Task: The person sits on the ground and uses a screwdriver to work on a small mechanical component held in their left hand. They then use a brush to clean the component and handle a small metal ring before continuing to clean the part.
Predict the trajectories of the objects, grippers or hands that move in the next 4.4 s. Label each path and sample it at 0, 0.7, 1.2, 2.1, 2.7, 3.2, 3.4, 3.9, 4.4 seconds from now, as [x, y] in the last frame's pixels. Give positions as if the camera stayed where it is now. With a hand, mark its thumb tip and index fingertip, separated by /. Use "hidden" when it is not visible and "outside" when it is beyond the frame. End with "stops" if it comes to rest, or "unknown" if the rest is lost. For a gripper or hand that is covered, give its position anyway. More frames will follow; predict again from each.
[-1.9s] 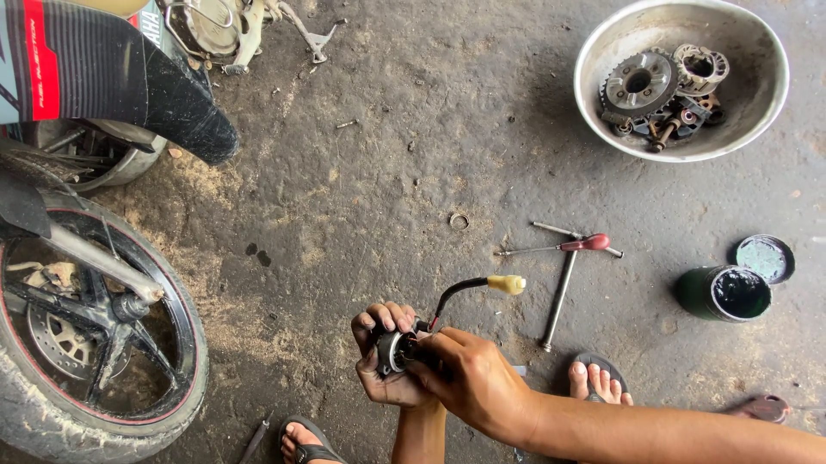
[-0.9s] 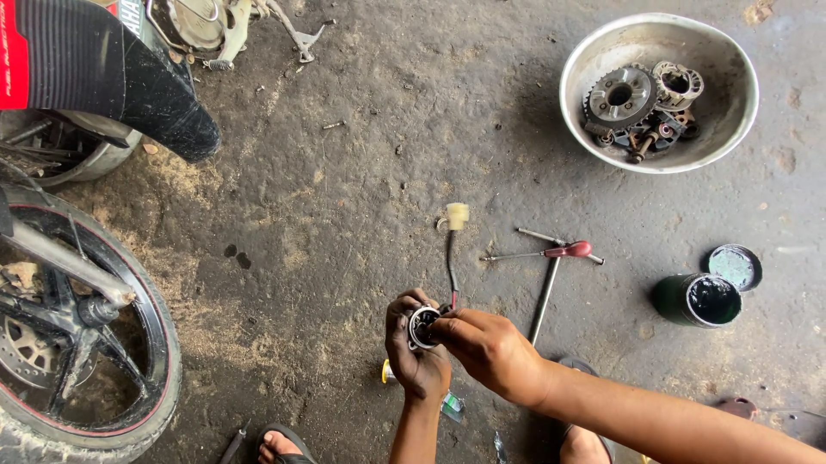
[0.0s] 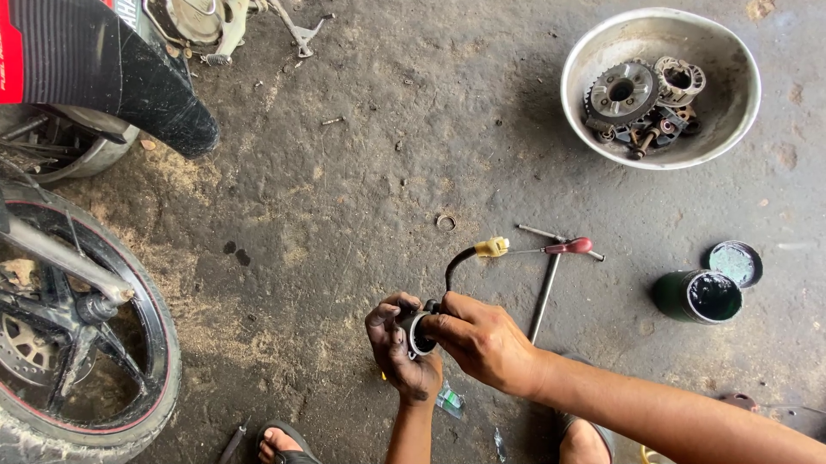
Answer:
metal motor housing with cable and plug: [419, 333] [415, 333] [410, 337] [409, 340] [413, 343] [408, 332] [399, 335] [380, 342] [410, 344]
small dark scrap of sandpaper: hidden hidden hidden [424, 344] [430, 339] [435, 335] [459, 324] [480, 308] [494, 297]
left hand: [397, 331]/[395, 308] [394, 335]/[388, 311] [390, 341]/[382, 314] [389, 346]/[379, 326] [391, 346]/[375, 322] [384, 338]/[365, 320] [373, 337]/[354, 319] [357, 334]/[338, 310] [394, 315]/[395, 302]
right hand: [437, 339]/[426, 325] [434, 345]/[429, 339] [435, 347]/[420, 336] [426, 351]/[425, 344] [432, 368]/[435, 354] [425, 344]/[432, 331] [440, 327]/[438, 318] [498, 327]/[500, 321] [486, 307]/[486, 303]

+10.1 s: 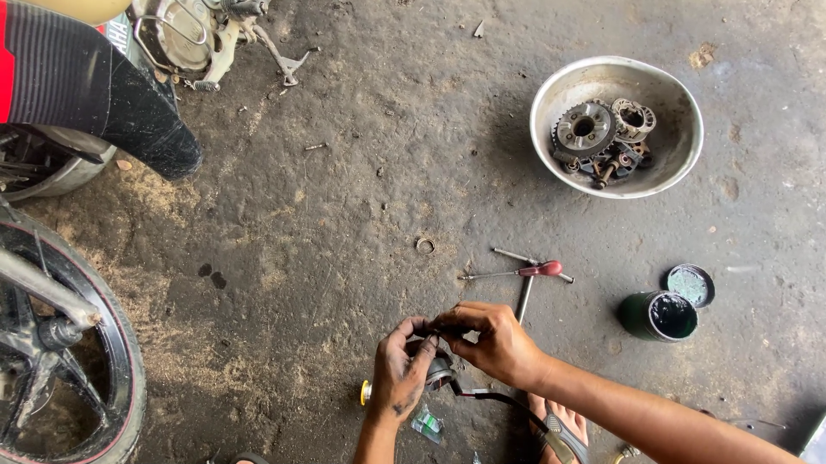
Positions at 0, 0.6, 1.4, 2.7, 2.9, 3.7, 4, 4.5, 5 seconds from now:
metal motor housing with cable and plug: [439, 371] [436, 376] [431, 364] [435, 391] [437, 391] [441, 403] [439, 404] [442, 404] [435, 407]
small dark scrap of sandpaper: [444, 331] [445, 332] [443, 328] [451, 350] [448, 354] [450, 353] stops
small metal ring piece: [434, 335] [434, 337] [429, 332] [440, 347] [437, 351] stops
left hand: [440, 338]/[437, 327] [437, 340]/[438, 331] [433, 329]/[437, 327] [436, 351]/[441, 347] [434, 352]/[439, 348] [435, 350]/[439, 350] stops
right hand: [450, 342]/[437, 323] [450, 349]/[436, 324] [441, 341]/[435, 326] [451, 352]/[451, 345] [452, 359]/[452, 348] stops

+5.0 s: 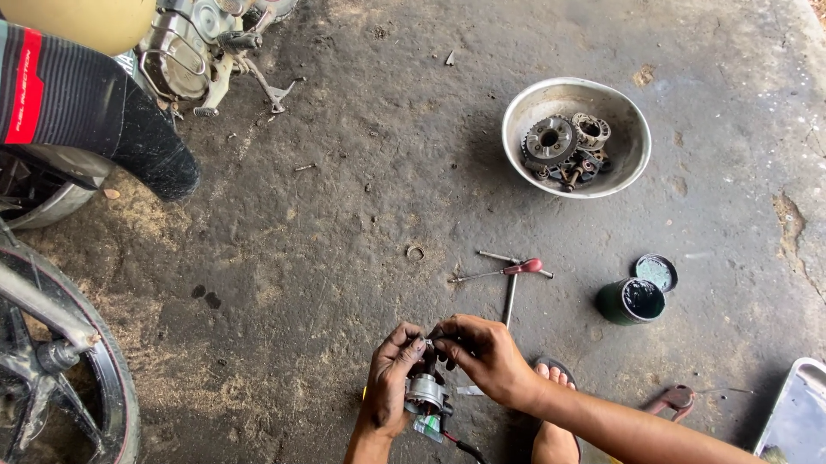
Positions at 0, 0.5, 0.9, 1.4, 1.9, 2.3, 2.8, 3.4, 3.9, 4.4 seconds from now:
metal motor housing with cable and plug: [425, 392] [436, 384] [436, 386] [437, 386] stops
small dark scrap of sandpaper: [440, 338] [443, 333] [445, 330] [447, 328] [451, 327] [451, 334] [450, 336] [449, 335] [449, 333] [468, 322]
left hand: [420, 341]/[425, 343] [425, 337]/[431, 334] [427, 340]/[430, 337] [429, 339]/[433, 335] [430, 340]/[434, 334] [431, 341]/[440, 339] [435, 342]/[438, 337] [435, 346]/[439, 338] [439, 346]/[438, 334] [439, 356]/[441, 343]
right hand: [441, 346]/[438, 336] [442, 343]/[439, 336] [444, 340]/[440, 335] [446, 338]/[443, 336] [449, 340]/[447, 333] [450, 346]/[451, 332] [453, 351]/[447, 330] [455, 348]/[447, 330] [452, 345]/[443, 329] [460, 327]/[459, 321]

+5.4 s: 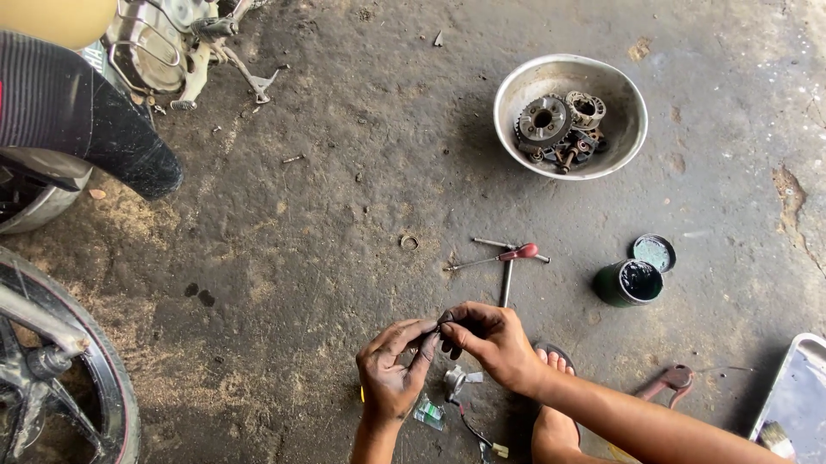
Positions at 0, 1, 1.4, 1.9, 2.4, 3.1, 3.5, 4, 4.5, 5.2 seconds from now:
small metal ring piece: [438, 330] [433, 334] [433, 336] [433, 333] [433, 335] [433, 325] [435, 328] [434, 327] [433, 328] [420, 330]
left hand: [434, 337]/[430, 322] [428, 344]/[425, 331] [427, 344]/[424, 330] [426, 343]/[425, 329] [428, 341]/[425, 325] [430, 340]/[421, 318] [427, 338]/[410, 311] [426, 339]/[413, 313] [425, 338]/[423, 322] [412, 340]/[410, 325]
right hand: [447, 331]/[442, 329] [443, 337]/[440, 336] [441, 338]/[438, 339] [443, 339]/[441, 333] [445, 342]/[444, 328] [446, 340]/[446, 324] [447, 348]/[445, 330] [445, 339]/[443, 326] [443, 331]/[439, 325] [435, 334]/[429, 323]

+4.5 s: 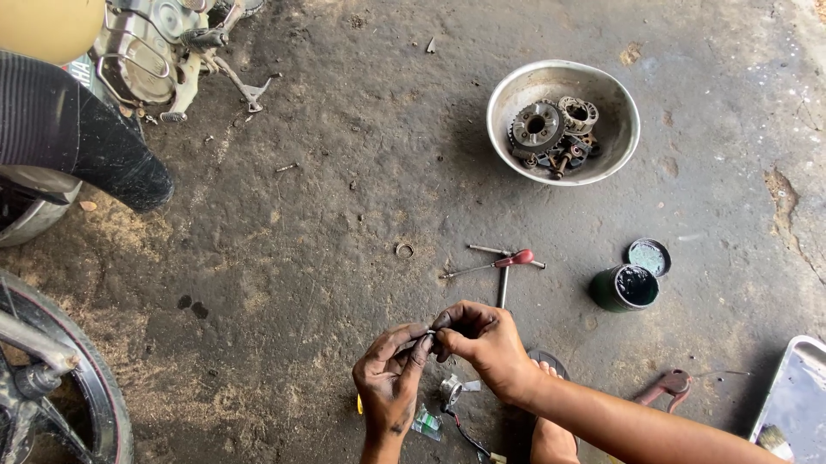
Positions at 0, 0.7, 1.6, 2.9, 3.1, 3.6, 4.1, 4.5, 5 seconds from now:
small dark scrap of sandpaper: [443, 325] [429, 330] [397, 363] [372, 366] [372, 364] [372, 358] [371, 376] [375, 382] [375, 382]
small metal ring piece: [430, 333] [417, 334] [387, 376] [360, 379] [361, 376] [360, 368] [361, 380] [366, 389] [365, 390]
left hand: [423, 343]/[420, 327] [409, 345]/[407, 329] [379, 381]/[380, 371] [348, 387]/[355, 378] [351, 387]/[356, 377] [353, 383]/[356, 372] [356, 384]/[359, 380] [359, 389]/[360, 390] [359, 396]/[359, 388]
right hand: [440, 335]/[436, 329] [432, 339]/[426, 328] [397, 384]/[391, 387] [375, 380]/[370, 374] [375, 376]/[369, 370] [373, 371]/[370, 372] [376, 388]/[362, 371] [382, 398]/[373, 381] [381, 396]/[376, 386]

